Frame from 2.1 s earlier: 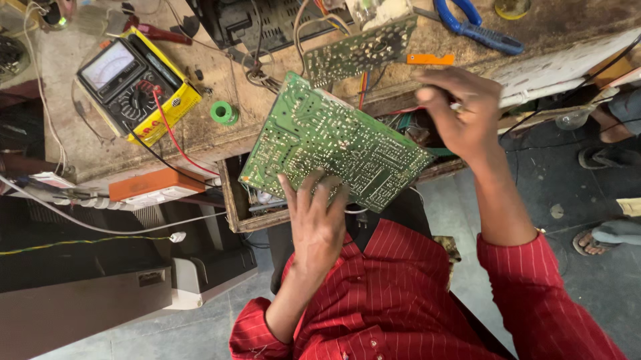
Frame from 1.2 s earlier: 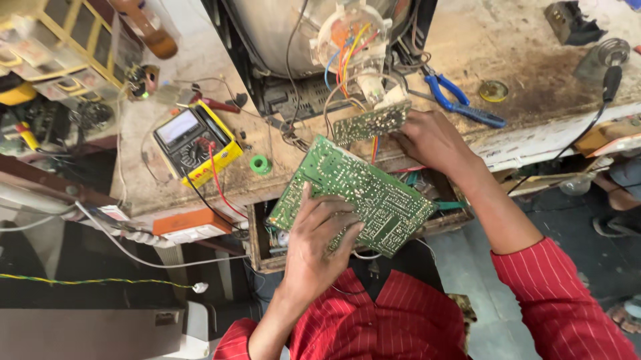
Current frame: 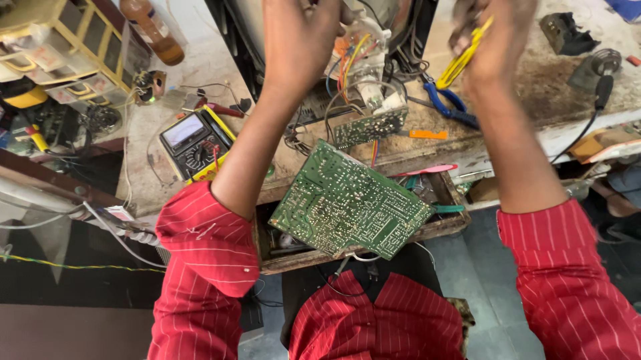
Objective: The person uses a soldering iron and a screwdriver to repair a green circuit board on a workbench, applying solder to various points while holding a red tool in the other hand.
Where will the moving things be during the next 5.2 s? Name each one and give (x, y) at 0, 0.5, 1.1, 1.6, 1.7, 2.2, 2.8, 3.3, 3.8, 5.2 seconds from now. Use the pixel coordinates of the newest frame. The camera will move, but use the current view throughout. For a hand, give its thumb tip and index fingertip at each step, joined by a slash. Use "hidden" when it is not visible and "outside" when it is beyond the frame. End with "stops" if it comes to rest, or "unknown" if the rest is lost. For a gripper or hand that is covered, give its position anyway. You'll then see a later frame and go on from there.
yellow screwdriver: (469, 50) (423, 94) (398, 96) (466, 46) (462, 38) (408, 7) (396, 14) (395, 5) outside outside
left hand: outside/(338, 0) outside outside outside outside outside outside outside outside outside
right hand: outside/(478, 15) (401, 95)/(403, 97) (392, 111)/(403, 103) (456, 63)/(456, 66) (455, 53)/(456, 46) (410, 24)/(417, 10) (395, 26)/(395, 14) (396, 17)/(394, 4) (398, 3)/outside (387, 8)/outside

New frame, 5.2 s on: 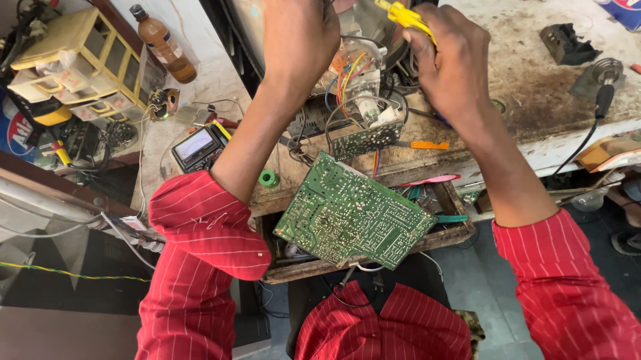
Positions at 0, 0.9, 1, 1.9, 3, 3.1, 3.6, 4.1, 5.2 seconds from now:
large green circuit board: (352, 214) (352, 214) (352, 214) (371, 186) (382, 184) (385, 182) (389, 188) stops
yellow screwdriver: (406, 17) (527, 87) (528, 114) (465, 134) stops
red toothbrush: (430, 181) (430, 181) (430, 181) (430, 181) (430, 181) (430, 181) (430, 181) (430, 181) (457, 166)
right hand: (407, 30)/(412, 19) (519, 94)/(524, 91) (542, 134)/(542, 125) (462, 212)/(463, 207) (465, 189)/(456, 194) (469, 188)/(463, 196) (493, 188)/(489, 205) (525, 187)/(529, 182) (506, 202)/(511, 196)

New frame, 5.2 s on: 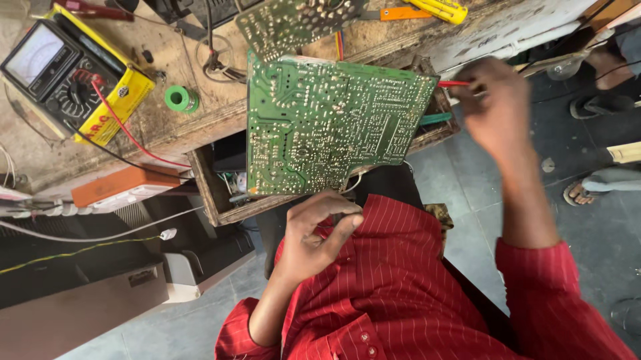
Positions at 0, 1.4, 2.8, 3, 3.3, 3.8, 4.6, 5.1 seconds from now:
red toothbrush: (456, 84) (269, 215) hidden hidden hidden (236, 213) (195, 189) (206, 199)
soldering iron with black handle: hidden hidden hidden hidden hidden (586, 9) (423, 123) (414, 127)
left hand: (361, 218)/(357, 209) (247, 207)/(273, 231) (249, 213)/(276, 235) (247, 211)/(276, 234) (246, 213)/(276, 233) (210, 213)/(249, 208) (222, 205)/(228, 179) (240, 202)/(236, 185)
right hand: (457, 95)/(463, 87) outside unknown

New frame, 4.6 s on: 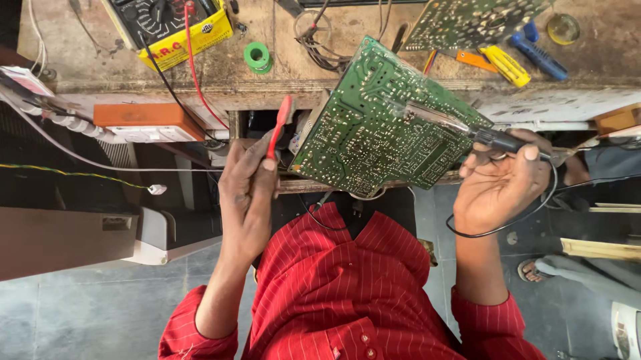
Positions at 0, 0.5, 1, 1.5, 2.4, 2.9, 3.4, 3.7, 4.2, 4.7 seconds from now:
red toothbrush: (277, 130) (294, 141) (295, 141) (294, 137) hidden hidden (288, 124) (323, 106) (332, 99) (355, 119)
soldering iron with black handle: (476, 133) (467, 134) (460, 131) (457, 127) hidden hidden (418, 134) (439, 141) (443, 144) (513, 131)
left hand: (267, 161)/(278, 136) (283, 163)/(283, 145) (285, 163)/(284, 145) (285, 158)/(283, 140) (333, 146)/(318, 133) (288, 159)/(277, 146) (283, 147)/(277, 130) (314, 127)/(310, 108) (321, 121)/(317, 110) (324, 146)/(325, 135)
right hand: (538, 149)/(511, 135) (525, 150)/(501, 138) (510, 150)/(493, 137) (506, 142)/(487, 133) (321, 147)/(314, 147) (347, 141)/(340, 139) (443, 149)/(443, 133) (461, 168)/(473, 147) (464, 172)/(479, 150) (548, 160)/(553, 142)

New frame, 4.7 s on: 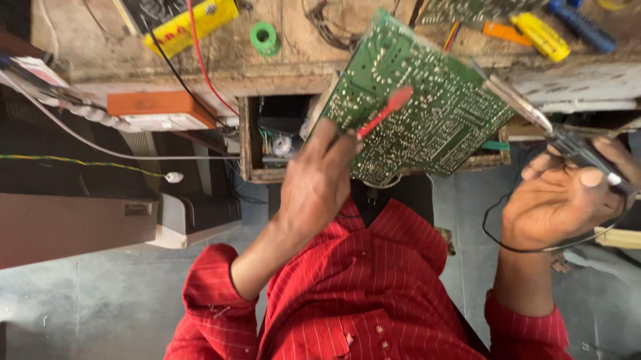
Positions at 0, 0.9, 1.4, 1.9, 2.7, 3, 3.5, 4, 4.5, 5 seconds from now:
red toothbrush: (379, 118) (318, 94) (316, 98) (329, 109) (340, 113) (343, 111) (344, 109) (354, 105) stops
soldering iron with black handle: (556, 135) outside outside outside (503, 124) (502, 125) (497, 130) (493, 124) (493, 138) (478, 142)
left hand: (343, 146)/(345, 135) (307, 126)/(296, 127) (307, 128)/(294, 127) (318, 135)/(308, 132) (328, 136)/(317, 128) (330, 135)/(321, 127) (333, 131)/(322, 122) (341, 127)/(332, 117) stops
right hand: (597, 170)/(603, 149) outside outside outside (553, 140)/(539, 131) (554, 139)/(534, 131) (545, 147)/(527, 139) (543, 139)/(509, 138) (532, 157)/(532, 144) (496, 170)/(521, 147)

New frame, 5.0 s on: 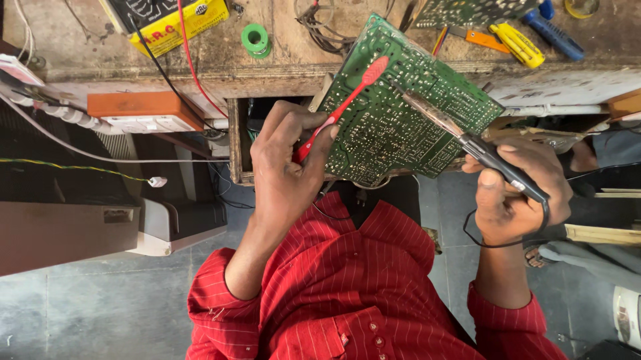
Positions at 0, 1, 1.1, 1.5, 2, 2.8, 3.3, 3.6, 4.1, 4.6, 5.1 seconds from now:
red toothbrush: (346, 104) (348, 104) (348, 105) (345, 102) (344, 103) (342, 99) (346, 97) (345, 99) (352, 96) (378, 102) (361, 111)
soldering iron with black handle: (469, 143) (485, 125) (484, 123) (478, 116) (481, 120) (484, 126) (484, 126) (479, 125) (477, 126) (494, 125) (539, 115)
left hand: (331, 128)/(323, 118) (336, 129)/(327, 119) (337, 129)/(328, 119) (334, 127)/(325, 117) (331, 128)/(322, 118) (331, 123)/(322, 110) (335, 121)/(328, 108) (334, 123)/(327, 110) (339, 121)/(332, 109) (348, 136)/(351, 126) (340, 142)/(342, 135)
right hand: (487, 171)/(511, 147) (522, 146)/(519, 131) (524, 141)/(515, 130) (530, 130)/(494, 132) (533, 138)/(498, 136) (537, 146)/(502, 146) (531, 146)/(508, 141) (528, 146)/(507, 138) (526, 148)/(501, 139) (551, 148)/(528, 139) (593, 142)/(553, 139)

